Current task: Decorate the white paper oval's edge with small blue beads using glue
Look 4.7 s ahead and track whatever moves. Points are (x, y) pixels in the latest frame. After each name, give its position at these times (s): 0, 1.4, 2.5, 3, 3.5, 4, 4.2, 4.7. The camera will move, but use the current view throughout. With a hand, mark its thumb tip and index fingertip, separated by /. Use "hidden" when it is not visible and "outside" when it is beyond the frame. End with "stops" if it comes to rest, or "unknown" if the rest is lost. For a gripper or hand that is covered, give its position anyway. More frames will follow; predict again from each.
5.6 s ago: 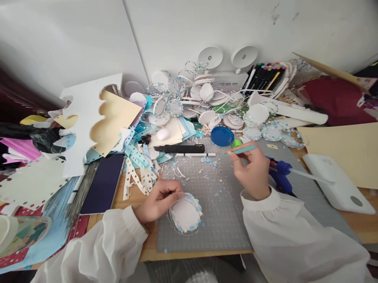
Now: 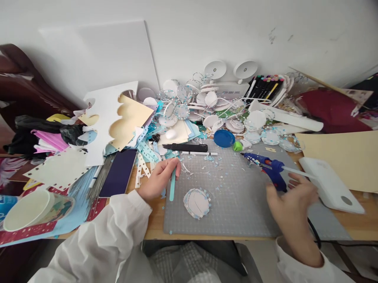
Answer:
teal tweezers: (173, 182) (177, 187) (179, 189) (181, 192) (180, 194) (180, 193) (182, 185) (223, 158)
blue hot glue gun: (268, 166) (223, 158) (254, 162) (259, 165) stops
left hand: (178, 159)/(177, 178) (192, 169)/(182, 187) (192, 170)/(184, 189) (192, 171)/(188, 193) (192, 172)/(187, 193) (189, 170)/(187, 190) (184, 164)/(181, 181) (192, 177)/(186, 190)
right hand: (268, 182)/(285, 172) (222, 164)/(232, 174) (243, 166)/(253, 164) (257, 174)/(265, 172) (273, 197)/(277, 198) (224, 176)/(216, 177) (190, 176)/(182, 172) (215, 160)/(214, 160)

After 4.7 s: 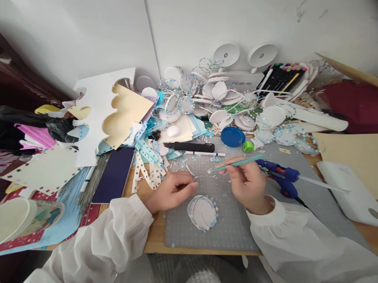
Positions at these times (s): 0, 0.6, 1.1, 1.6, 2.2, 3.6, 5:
teal tweezers: (236, 164) (216, 171) (215, 172) (215, 171) (214, 173) (212, 172) (256, 155)
white paper oval with blue beaded edge: (203, 213) (207, 212) (207, 212) (207, 212) (205, 215) (205, 211) (204, 201)
left hand: (198, 184)/(191, 198) (197, 199)/(194, 204) (196, 199)/(195, 204) (197, 199)/(194, 204) (198, 199)/(194, 205) (198, 201)/(193, 207) (199, 189)/(194, 197)
right hand: (227, 165)/(225, 165) (214, 172)/(211, 177) (213, 173)/(211, 177) (212, 174)/(210, 177) (213, 174)/(211, 179) (211, 174)/(210, 181) (238, 156)/(247, 153)

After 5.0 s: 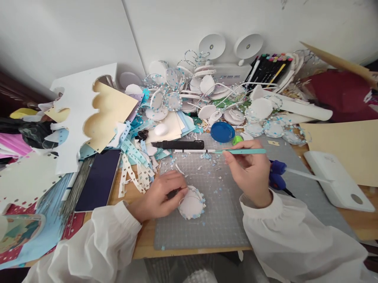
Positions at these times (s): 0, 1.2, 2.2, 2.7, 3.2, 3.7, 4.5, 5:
teal tweezers: (242, 152) (236, 158) (221, 179) (220, 179) (220, 169) (217, 172) stops
white paper oval with blue beaded edge: (191, 203) (192, 216) stops
left hand: (187, 190)/(182, 199) (188, 195)/(191, 201) (186, 184)/(192, 184) (187, 186)/(193, 185) (185, 182)/(190, 183) (187, 183)/(189, 185) (189, 185)/(191, 187) (189, 185)/(191, 188)
right hand: (225, 153)/(233, 150) (221, 159)/(227, 159) (209, 182)/(215, 181) (208, 182)/(214, 181) (210, 171)/(219, 170) (207, 175)/(216, 174) stops

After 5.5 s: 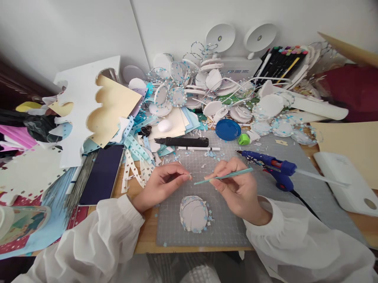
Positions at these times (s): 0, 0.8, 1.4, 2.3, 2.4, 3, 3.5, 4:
teal tweezers: (224, 176) (218, 171) (214, 170) (220, 167) (220, 168) (212, 181) (214, 185) (218, 174)
left hand: (190, 177)/(190, 182) (186, 171)/(187, 178) (186, 171)/(188, 178) (186, 174)/(187, 180) (188, 176)/(187, 181) (191, 176)/(191, 181) (186, 171)/(185, 179) (184, 171)/(186, 176)
right hand: (213, 178)/(220, 180) (209, 177)/(216, 174) (209, 175)/(215, 172) (218, 166)/(224, 168) (215, 169)/(223, 169) (205, 187)/(213, 184) (206, 188)/(211, 188) (210, 174)/(216, 175)

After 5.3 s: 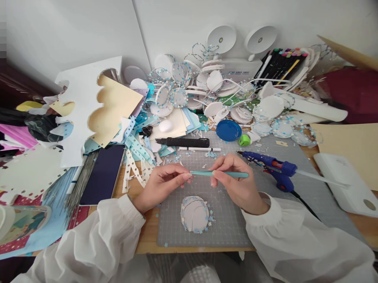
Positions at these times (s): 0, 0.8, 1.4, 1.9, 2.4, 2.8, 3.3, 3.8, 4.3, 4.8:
teal tweezers: (220, 174) (221, 170) (230, 168) (182, 188) (165, 203) (166, 203) (168, 204) (169, 206) stops
blue hot glue gun: (274, 167) (274, 167) (274, 167) (274, 167) (274, 167) (283, 166) (231, 156) (228, 162) (227, 162) (278, 160)
left hand: (190, 175)/(191, 182) (187, 172)/(192, 175) (186, 173)/(189, 168) (185, 179)/(178, 197) (181, 178)/(172, 195) (183, 180)/(172, 196) (184, 184)/(170, 197) (186, 187)/(169, 197) (186, 187)/(167, 197) (186, 186)/(174, 201)
right hand: (214, 172)/(221, 174) (219, 167)/(228, 172) (222, 165)/(231, 171) (186, 204)/(185, 221) unknown

